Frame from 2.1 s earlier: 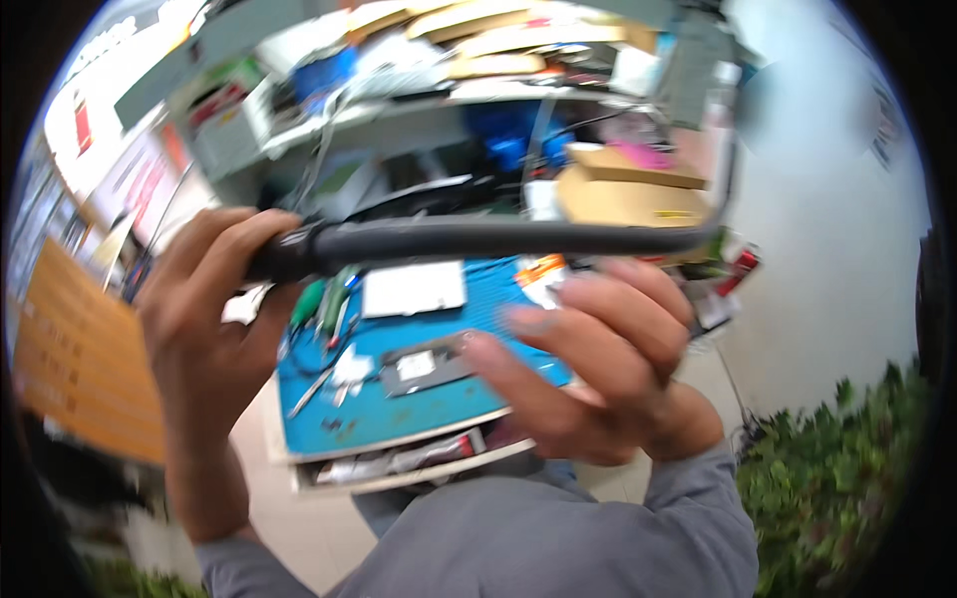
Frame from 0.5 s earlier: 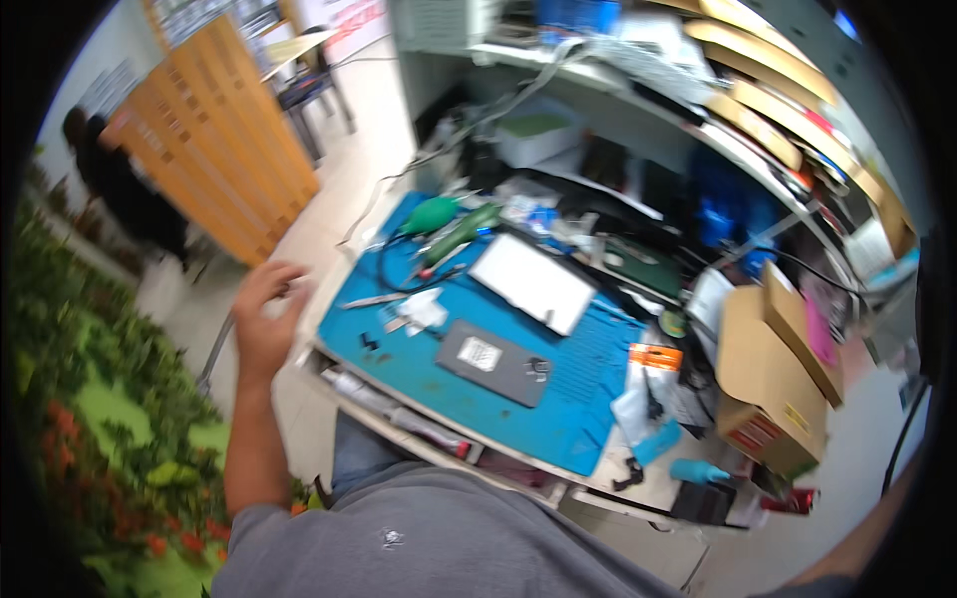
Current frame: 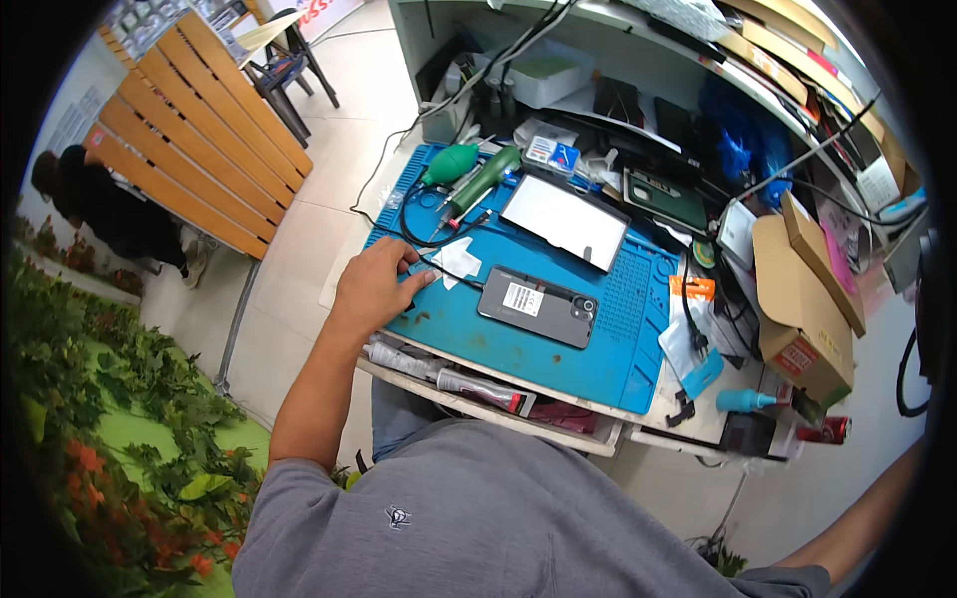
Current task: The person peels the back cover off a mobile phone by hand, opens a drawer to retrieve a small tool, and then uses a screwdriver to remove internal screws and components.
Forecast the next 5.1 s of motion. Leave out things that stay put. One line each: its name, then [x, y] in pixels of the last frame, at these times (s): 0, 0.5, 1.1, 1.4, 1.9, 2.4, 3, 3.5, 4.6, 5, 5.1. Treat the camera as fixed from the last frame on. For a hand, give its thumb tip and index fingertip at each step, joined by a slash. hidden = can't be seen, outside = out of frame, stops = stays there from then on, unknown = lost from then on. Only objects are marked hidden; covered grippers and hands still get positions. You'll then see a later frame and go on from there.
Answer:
small blade with blue grip: hidden [405, 289] [467, 286] stops
left hand: [432, 279]/[410, 265] [408, 302]/[402, 279] [473, 289]/[466, 283] [472, 290]/[466, 284] [477, 291]/[470, 285] [471, 289]/[464, 283] [472, 289]/[465, 282] [474, 286]/[464, 281] [473, 290]/[458, 274] [473, 294]/[459, 278] [475, 299]/[463, 281]

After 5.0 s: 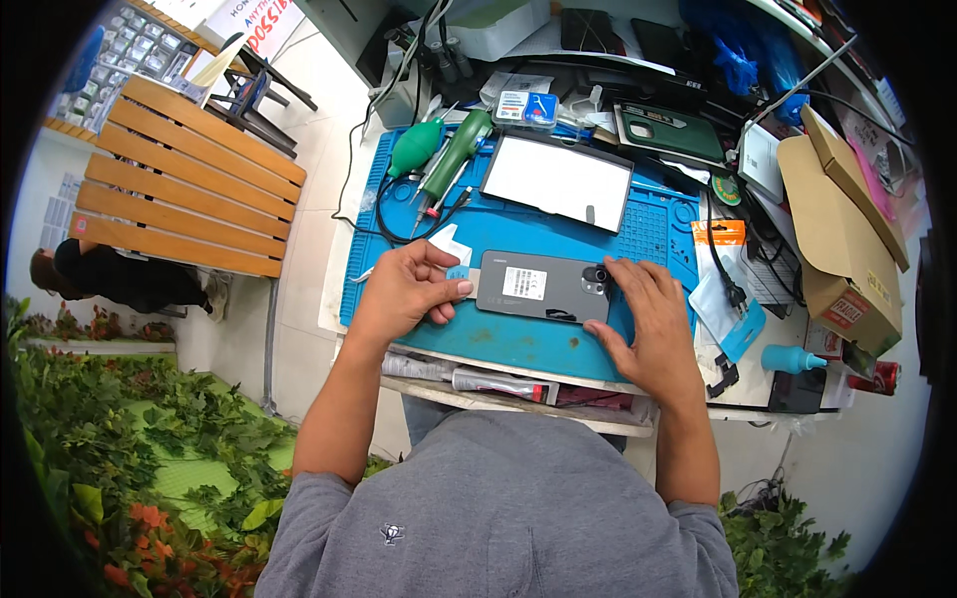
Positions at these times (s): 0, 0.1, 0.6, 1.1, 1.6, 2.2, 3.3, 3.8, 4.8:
dark gray smartphone: [541, 287] [541, 287] [544, 287] [543, 289] [545, 289] [532, 278] [523, 280] stops
small blade with blue grip: [462, 278] [462, 279] [462, 289] [462, 300] [463, 307] [460, 289] [473, 310] [466, 298] [460, 294]
left hand: [470, 284]/[453, 269] [473, 291]/[458, 272] [464, 312]/[464, 273] [469, 321]/[464, 285] [471, 322]/[458, 292] [468, 306]/[462, 275] [484, 323]/[462, 297] [469, 312]/[463, 279] [448, 387]/[445, 364]
right hand: [595, 326]/[613, 261] [595, 325]/[613, 260] [597, 326]/[614, 259] [597, 326]/[612, 259] [595, 324]/[603, 254] [507, 310]/[511, 247] [511, 305]/[512, 253] [511, 306]/[517, 258] [500, 301]/[504, 245]

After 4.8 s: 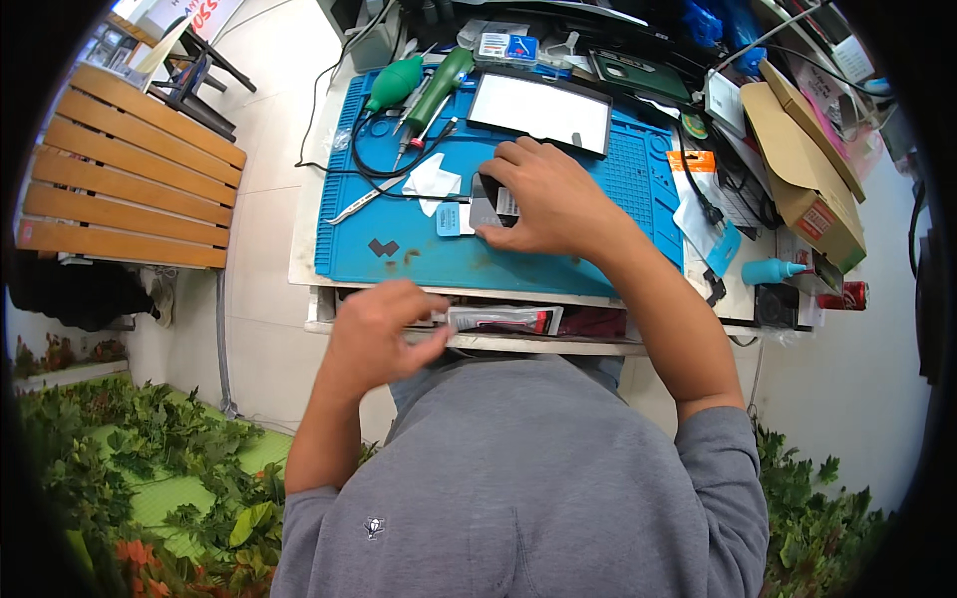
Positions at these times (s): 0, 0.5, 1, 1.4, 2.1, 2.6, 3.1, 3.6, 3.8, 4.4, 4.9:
dark gray smartphone: [508, 203] [508, 193] [531, 206] [514, 221] [537, 204] [537, 204] [537, 204] [520, 202] stops
white patterned pry card: hidden hidden [605, 329] [605, 329] hidden hidden [538, 366] [426, 267] [442, 265] [445, 259] [445, 257]
white desk drawer: [481, 326] [471, 334] [484, 348] [485, 347] [492, 349] [486, 343] stops
left hand: [443, 327]/[439, 301] [449, 378]/[455, 362] [454, 421]/[451, 410] [467, 421]/[444, 410] [466, 397]/[457, 385] [493, 394]/[485, 385] [522, 317]/[506, 284] [430, 225]/[414, 241] [445, 221]/[432, 241] [438, 234]/[441, 237] [425, 248]/[446, 222]
right hand: [490, 229]/[490, 173] [488, 221]/[490, 169] [483, 215]/[498, 180] [477, 226]/[477, 200] [598, 353]/[600, 346] [614, 340]/[622, 336] [600, 325]/[602, 317] [515, 237]/[505, 176] [513, 236]/[502, 178] [509, 242]/[497, 172] [510, 235]/[503, 163]

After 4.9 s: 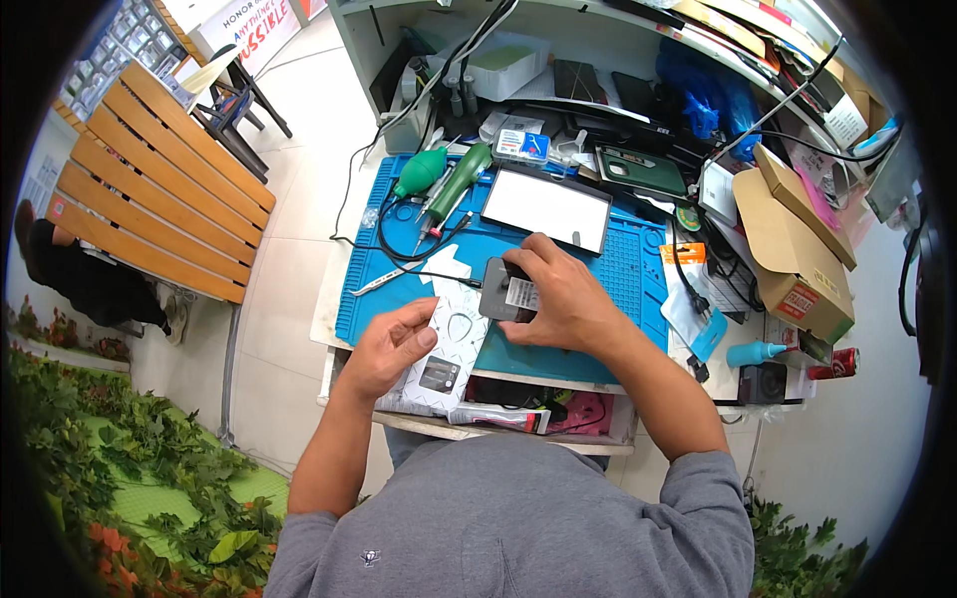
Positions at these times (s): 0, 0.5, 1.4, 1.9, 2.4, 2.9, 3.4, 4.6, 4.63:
dark gray smartphone: [526, 295] [538, 285] [559, 271] [547, 290] [538, 298] [534, 291] [527, 299] [534, 310] [535, 311]
white patterned pry card: [449, 350] [474, 327] [474, 327] [461, 319] [467, 316] [476, 304] [474, 308] [480, 274] [480, 273]
thin black charging cable: [402, 268] [413, 259] [397, 248] [365, 266] stops
left hand: [435, 331]/[455, 309] [415, 274]/[406, 267] [440, 255]/[436, 255] [484, 274]/[483, 280] [492, 273]/[480, 283] [479, 257]/[474, 270] [485, 267]/[481, 270] [491, 260]/[482, 255] [491, 259]/[482, 255]
right hand: [511, 325]/[510, 259] [519, 315]/[522, 251] [538, 300]/[544, 238] [525, 315]/[526, 247] [516, 326]/[519, 258] [507, 314]/[524, 252] [506, 323]/[517, 258] [512, 339]/[517, 275] [512, 340]/[516, 276]

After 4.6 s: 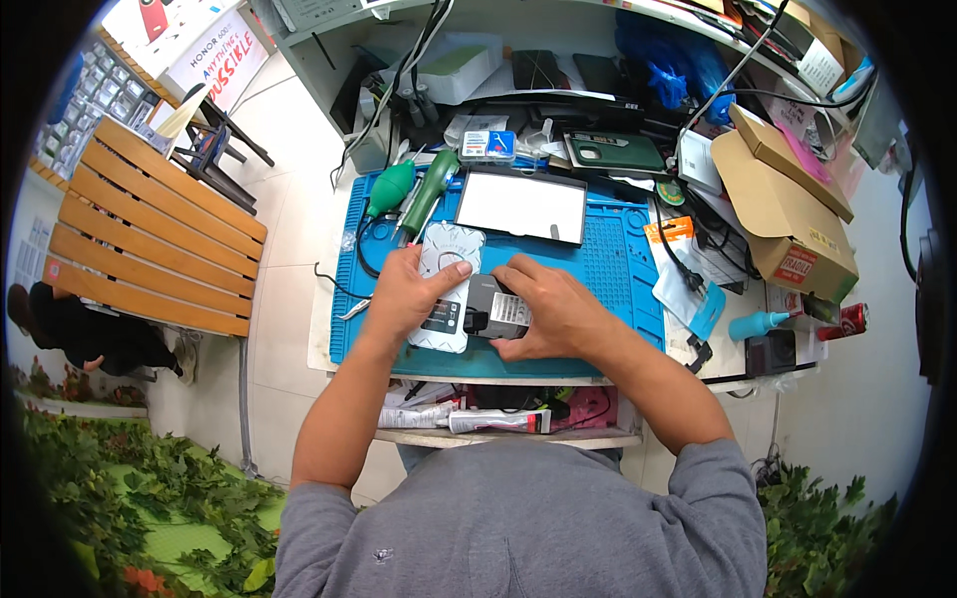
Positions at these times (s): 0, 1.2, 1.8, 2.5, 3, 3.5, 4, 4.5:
dark gray smartphone: [520, 311] [512, 318] [572, 239] [547, 249] [571, 237] [550, 245] [539, 250] [540, 252]
white patterned pry card: [444, 287] [431, 295] [474, 280] [465, 275] [485, 299] [464, 332] stops
left hand: [469, 265]/[462, 261] [461, 298]/[450, 269] [492, 264]/[487, 245] [483, 253]/[482, 252] [508, 289]/[502, 287] [496, 285]/[486, 296] [499, 294]/[483, 302] [497, 280]/[480, 294]
right hand: [502, 343]/[498, 278] [507, 348]/[487, 282] [607, 191]/[564, 170] [547, 213]/[537, 205] [577, 198]/[555, 192] [552, 205]/[535, 194] [527, 218]/[509, 210] [536, 213]/[521, 206]

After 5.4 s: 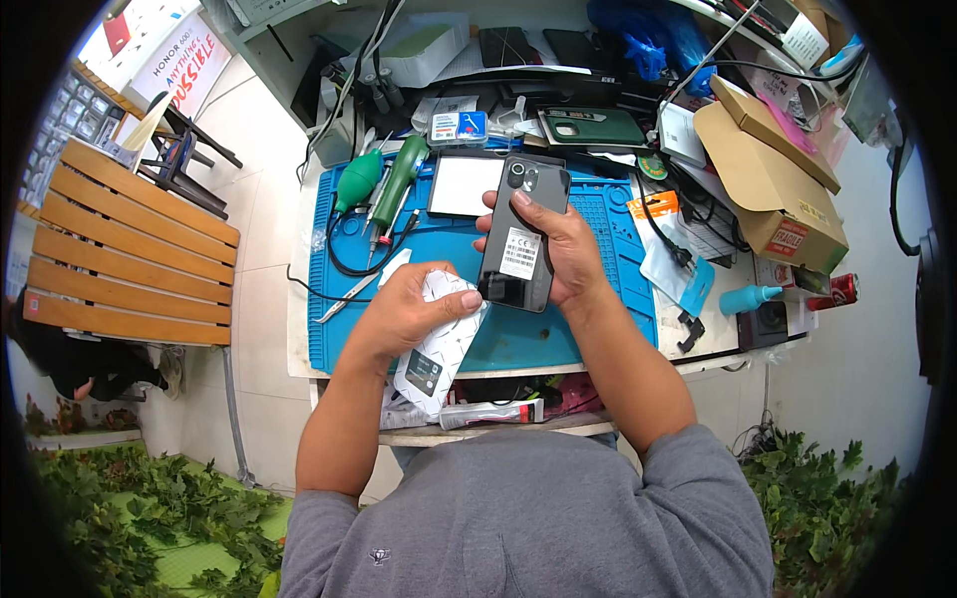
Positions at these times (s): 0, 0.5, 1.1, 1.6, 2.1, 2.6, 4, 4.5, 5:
dark gray smartphone: [525, 235] [528, 234] [509, 256] [507, 256] [511, 246] [503, 258] [492, 280] [513, 254] [520, 245]
white patterned pry card: [438, 341] [443, 337] [429, 351] [427, 341] [435, 324] [430, 328] [412, 316] [427, 337] [435, 323]
left hand: [481, 299]/[464, 304] [482, 297]/[468, 300] [476, 321]/[465, 322] [469, 306]/[461, 309] [464, 272]/[455, 279] [467, 281]/[453, 287] [443, 285]/[447, 284] [467, 312]/[465, 307] [469, 287]/[465, 291]
right hand: [521, 191]/[502, 186] [525, 191]/[508, 185] [496, 217]/[479, 210] [492, 223]/[475, 210] [502, 210]/[489, 191] [485, 228]/[474, 199] [479, 231]/[460, 206] [520, 198]/[499, 174] [541, 186]/[514, 166]

